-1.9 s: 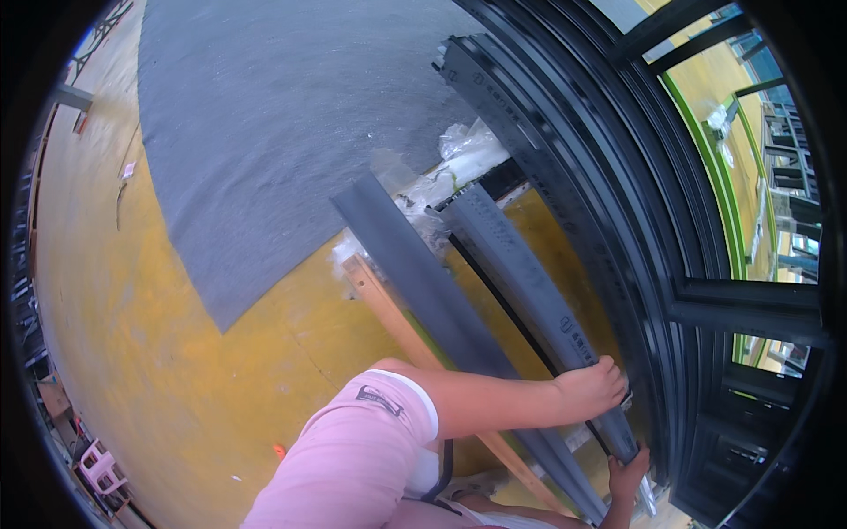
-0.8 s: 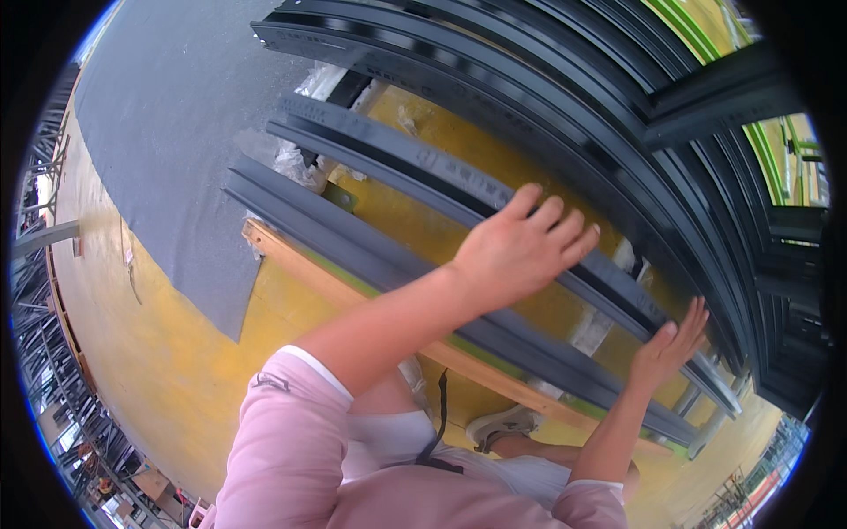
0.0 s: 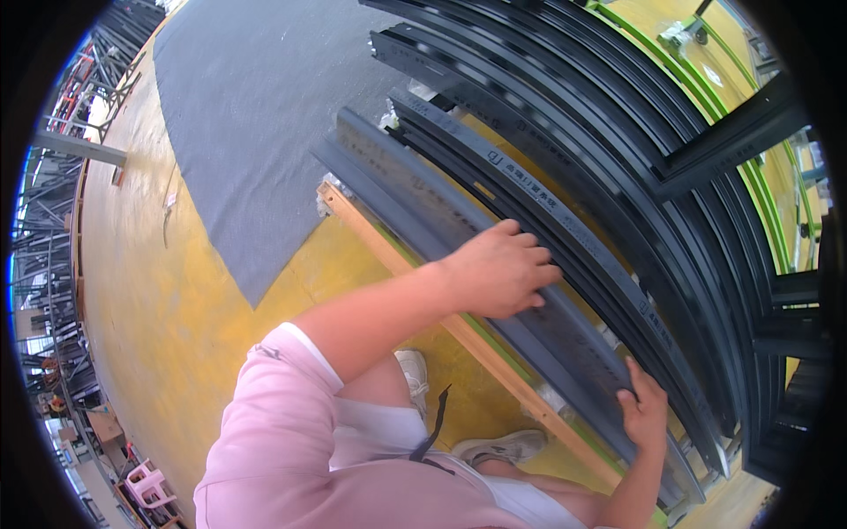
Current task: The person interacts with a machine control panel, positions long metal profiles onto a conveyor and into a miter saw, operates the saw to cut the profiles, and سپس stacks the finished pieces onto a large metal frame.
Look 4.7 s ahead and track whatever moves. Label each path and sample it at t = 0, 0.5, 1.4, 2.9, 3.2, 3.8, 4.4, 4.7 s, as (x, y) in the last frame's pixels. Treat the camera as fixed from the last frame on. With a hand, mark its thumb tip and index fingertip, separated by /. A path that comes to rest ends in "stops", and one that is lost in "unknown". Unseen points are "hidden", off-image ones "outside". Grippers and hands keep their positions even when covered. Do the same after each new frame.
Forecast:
long flat grey metal profile: (529, 315) (501, 328) (527, 367) (136, 504) (118, 512) hidden hidden (71, 462)
left hand: (531, 301)/(548, 277) (476, 292)/(488, 268) (456, 401)/(460, 390) outside/(115, 519) unknown
right hand: (622, 394)/(629, 363) (572, 384)/(577, 361) (576, 444)/(594, 401) (72, 425)/(70, 417) (65, 407)/(63, 409) (85, 334)/(85, 336) (69, 343)/(70, 342) (71, 364)/(73, 363)

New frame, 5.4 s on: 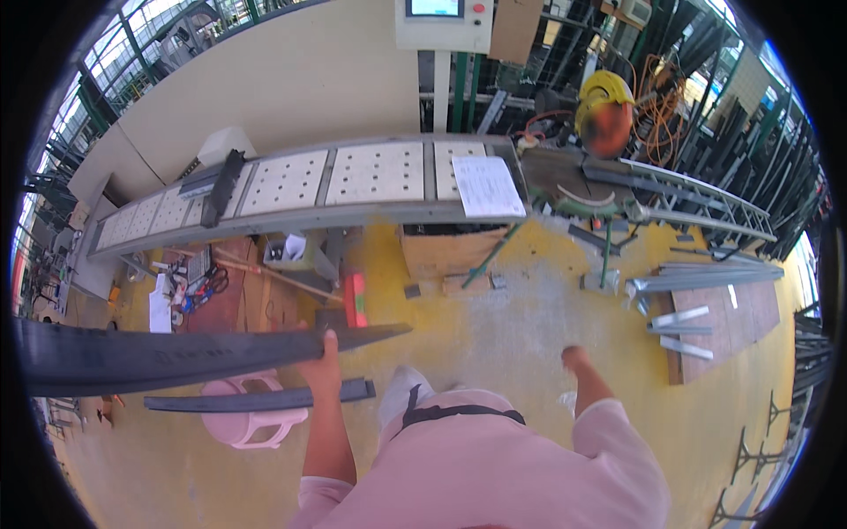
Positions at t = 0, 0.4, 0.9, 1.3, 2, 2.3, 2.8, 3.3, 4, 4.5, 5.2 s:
long flat grey metal profile: (265, 350) (268, 324) (285, 320) (275, 308) (270, 293) (273, 290) (273, 298) (274, 300) (276, 305) (277, 310) (284, 305)
left hand: (326, 336)/(296, 326) (326, 302)/(299, 300) (331, 293)/(305, 300) (321, 284)/(296, 293) (316, 274)/(292, 281) (319, 271)/(294, 278) (320, 278)/(292, 287) (321, 279)/(294, 287) (322, 283)/(296, 289) (320, 287)/(296, 294) (338, 283)/(314, 287)
right hand: (562, 364)/(563, 362) (479, 185)/(478, 182) (411, 37)/(413, 27) (400, 23)/(402, 15) (401, 27)/(402, 21) (400, 25)/(401, 19) (399, 28)/(400, 22) (414, 29)/(414, 25) (410, 27)/(410, 21) (417, 29)/(418, 24) (426, 37)/(427, 30)

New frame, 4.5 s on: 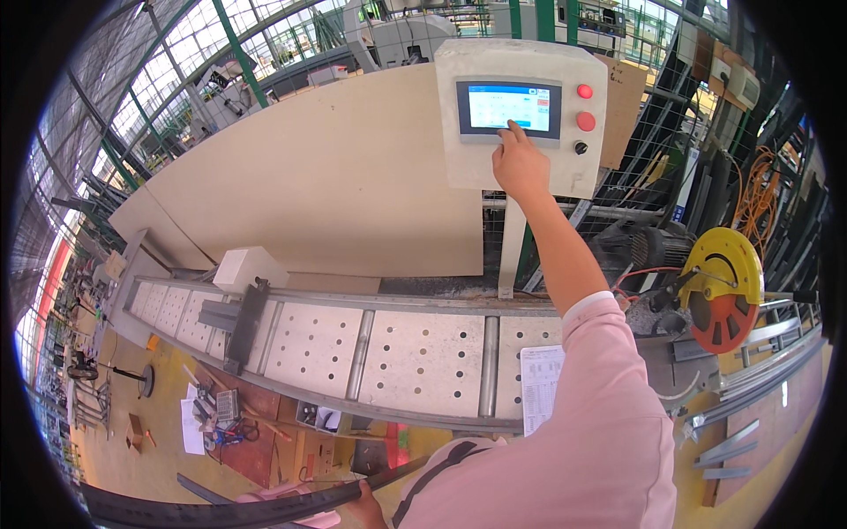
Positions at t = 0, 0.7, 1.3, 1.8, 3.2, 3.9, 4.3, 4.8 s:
long flat grey metal profile: (315, 501) (322, 502) (338, 528) outside outside (642, 451) (336, 463) (315, 494)
left hand: (362, 484)/(337, 482) (381, 489)/(355, 482) (369, 511)/(345, 511) (375, 512)/(345, 510) outside/(600, 520) (619, 489)/(618, 454) (412, 489)/(380, 471) (372, 486)/(345, 476)
right hand: (502, 148)/(502, 135) (517, 164)/(517, 147) (514, 150)/(516, 136) (510, 155)/(512, 140) unknown

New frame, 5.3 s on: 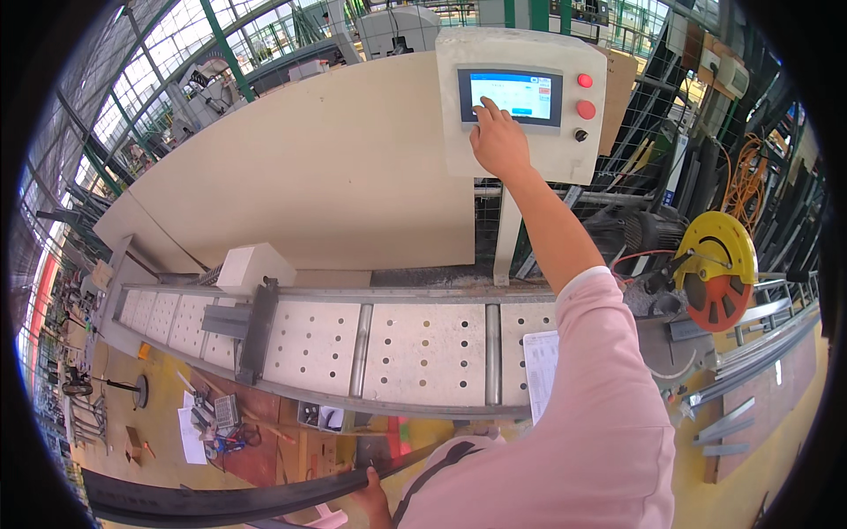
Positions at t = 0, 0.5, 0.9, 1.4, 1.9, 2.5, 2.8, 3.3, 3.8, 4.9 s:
long flat grey metal profile: (318, 491) (310, 481) (307, 481) (304, 490) (303, 493) (306, 496) (308, 501) (330, 490) (614, 479) (592, 365)
left hand: (371, 472)/(345, 467) (357, 465)/(335, 462) (354, 464)/(333, 464) (350, 469)/(328, 472) (346, 476)/(324, 476) (349, 478)/(324, 478) (351, 481)/(324, 481) (388, 474)/(367, 470) (591, 482)/(591, 459) (597, 379)/(594, 385)
right hand: (478, 128)/(478, 110) (489, 128)/(489, 114) (482, 125)/(480, 113) (498, 134)/(499, 123) (505, 132)/(504, 120) (497, 136)/(496, 125) (515, 140)/(515, 129) (481, 356)/(472, 328) (784, 404)/(779, 363) (671, 360)/(659, 364)

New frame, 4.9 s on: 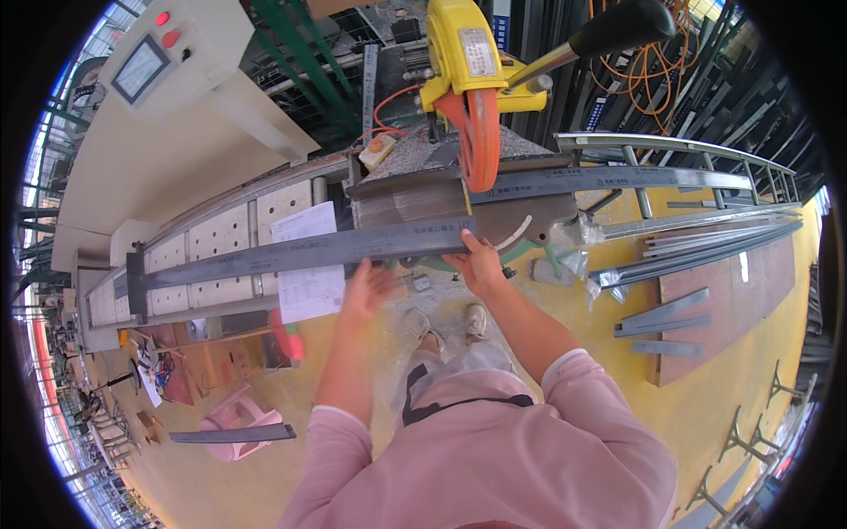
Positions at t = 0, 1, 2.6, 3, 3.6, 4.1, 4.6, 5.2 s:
long flat grey metal profile: (331, 249) (317, 231) (302, 241) (319, 235) (315, 230) (308, 228) stops
yellow and orange miter saw head: (470, 86) (470, 86) (470, 86) (470, 86) (470, 86) (495, 157) (495, 167) (500, 169)
left hand: (360, 261)/(369, 267) (354, 227)/(353, 234) (244, 251)/(241, 231) (376, 227)/(381, 235) (377, 210)/(382, 227) (381, 204)/(390, 225) (382, 205)/(387, 223) (388, 201)/(392, 216)
right hand: (466, 232)/(459, 236) (458, 236)/(451, 240) (440, 221)/(437, 220) (473, 226)/(472, 208) (635, 55)/(569, 29) (551, 291)/(552, 320) (544, 308)/(540, 328) (527, 314)/(529, 323)

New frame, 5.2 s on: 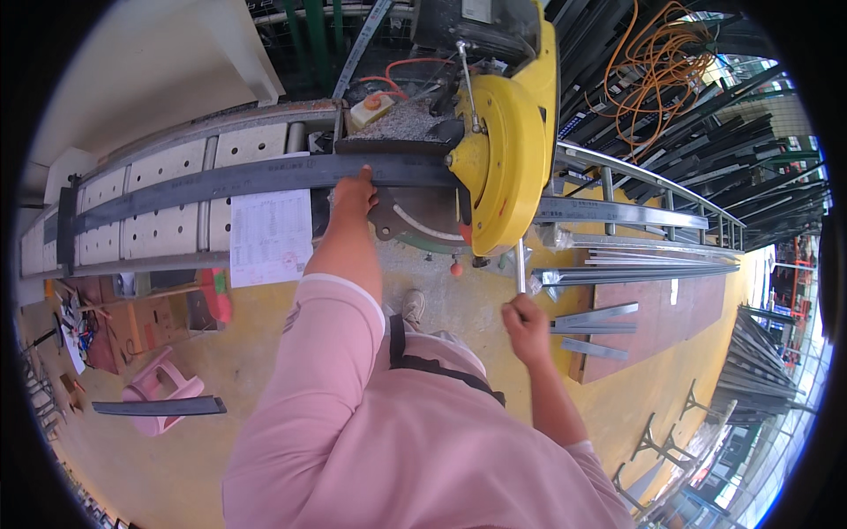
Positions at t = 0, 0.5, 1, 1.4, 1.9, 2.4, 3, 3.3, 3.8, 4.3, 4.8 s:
long flat grey metal profile: (265, 176) (241, 181) (191, 217) (176, 296) (159, 405) (161, 442) (176, 429) stops
dark grey metal channel profile: (156, 407) (156, 407) (156, 407) (156, 407) (156, 407) (156, 407) (162, 410) (161, 415) (200, 413) (213, 375) (212, 286)
yellow and orange miter saw head: (503, 161) (523, 97) (519, 91) stops
left hand: (370, 166)/(368, 182) (321, 176)/(330, 187) (332, 208)/(337, 211) (357, 317)/(355, 307) (186, 390)/(190, 383) (195, 432)/(197, 430) (211, 428)/(210, 426) (198, 422)/(198, 425) (207, 411)/(212, 388) (186, 381)/(199, 356) (201, 266)/(217, 264)
right hand: (509, 306)/(509, 314) (713, 192)/(699, 196) (478, 239)/(477, 181) (457, 355)/(447, 318) (331, 395)/(297, 370) (234, 444)/(213, 423) (223, 404)/(223, 395) (253, 400)/(251, 389) (410, 398)/(406, 379) (471, 395)/(470, 377) (464, 376)/(467, 326)

